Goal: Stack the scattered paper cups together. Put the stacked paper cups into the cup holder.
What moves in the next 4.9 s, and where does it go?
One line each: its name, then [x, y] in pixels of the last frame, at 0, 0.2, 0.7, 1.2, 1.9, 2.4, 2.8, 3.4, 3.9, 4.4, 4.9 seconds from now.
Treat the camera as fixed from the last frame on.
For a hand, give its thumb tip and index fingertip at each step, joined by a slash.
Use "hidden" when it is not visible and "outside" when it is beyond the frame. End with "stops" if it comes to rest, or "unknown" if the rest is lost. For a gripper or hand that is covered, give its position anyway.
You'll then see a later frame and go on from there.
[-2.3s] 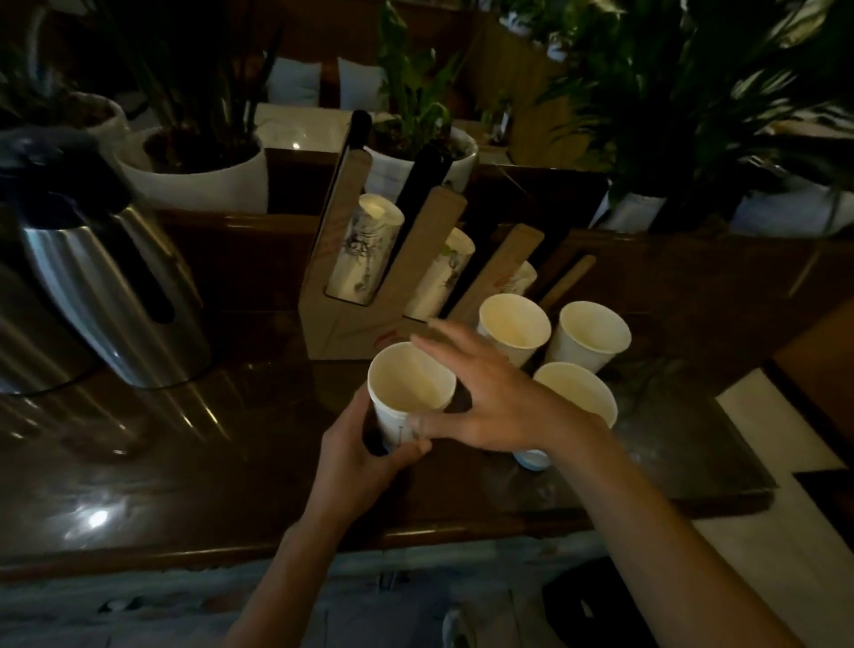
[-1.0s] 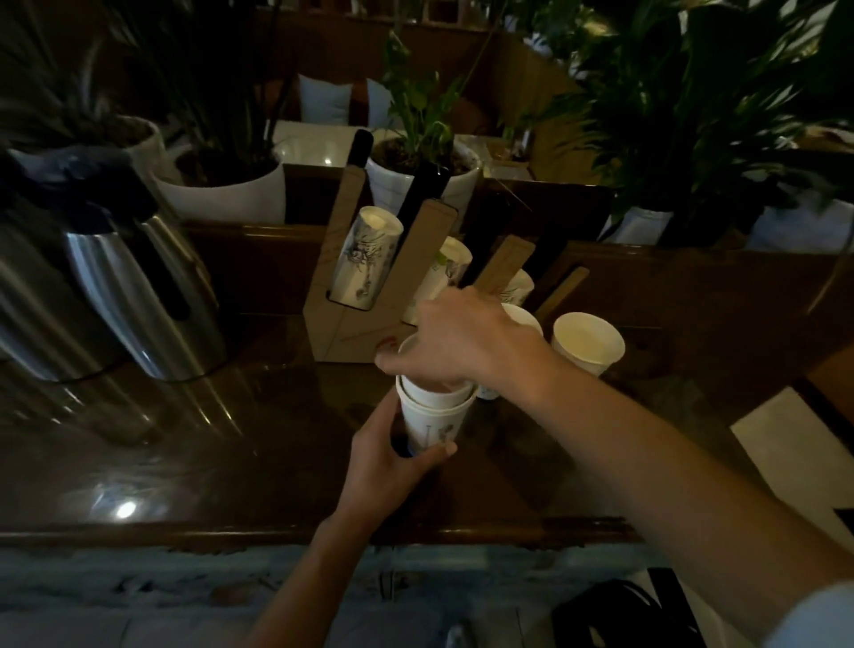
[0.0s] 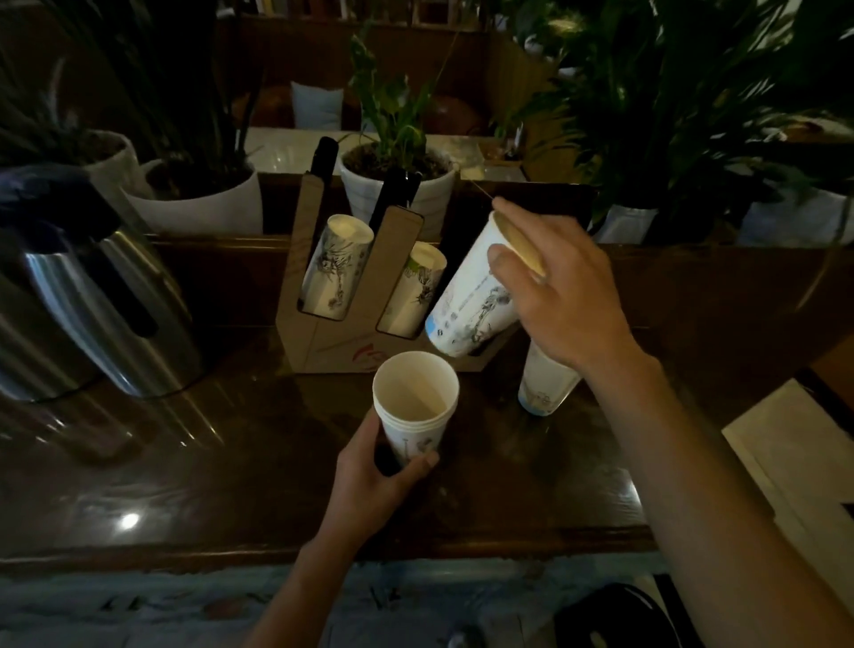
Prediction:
white printed paper cup: [415, 425] [419, 428] [422, 424] [417, 431] [428, 425] [426, 426] [416, 436] [411, 360] [512, 171] [388, 149] [339, 230]
white printed paper cup: [480, 287] [456, 315] [419, 368] [416, 383] [431, 377] hidden hidden hidden hidden hidden hidden
white printed paper cup: [548, 378] [548, 378] [548, 378] [548, 378] [555, 319] [431, 347] [416, 375] [392, 441] [420, 168] [337, 215] hidden
left hand: [435, 461]/[404, 393] [441, 455]/[414, 392] [452, 432]/[414, 373] [465, 434]/[422, 379] [464, 434]/[417, 372] [464, 431]/[419, 375] [460, 434]/[422, 384] [416, 435]/[378, 354] [378, 365]/[366, 312] [348, 404]/[341, 370] [348, 407]/[341, 372]
right hand: [499, 246]/[499, 196] [472, 277]/[466, 224] [403, 375]/[395, 325] [393, 397]/[396, 336] [536, 306]/[570, 252] [399, 351]/[416, 288] [381, 414]/[410, 328] [422, 376]/[427, 330] [520, 149]/[545, 158] [363, 144]/[430, 93] [332, 208]/[347, 193]

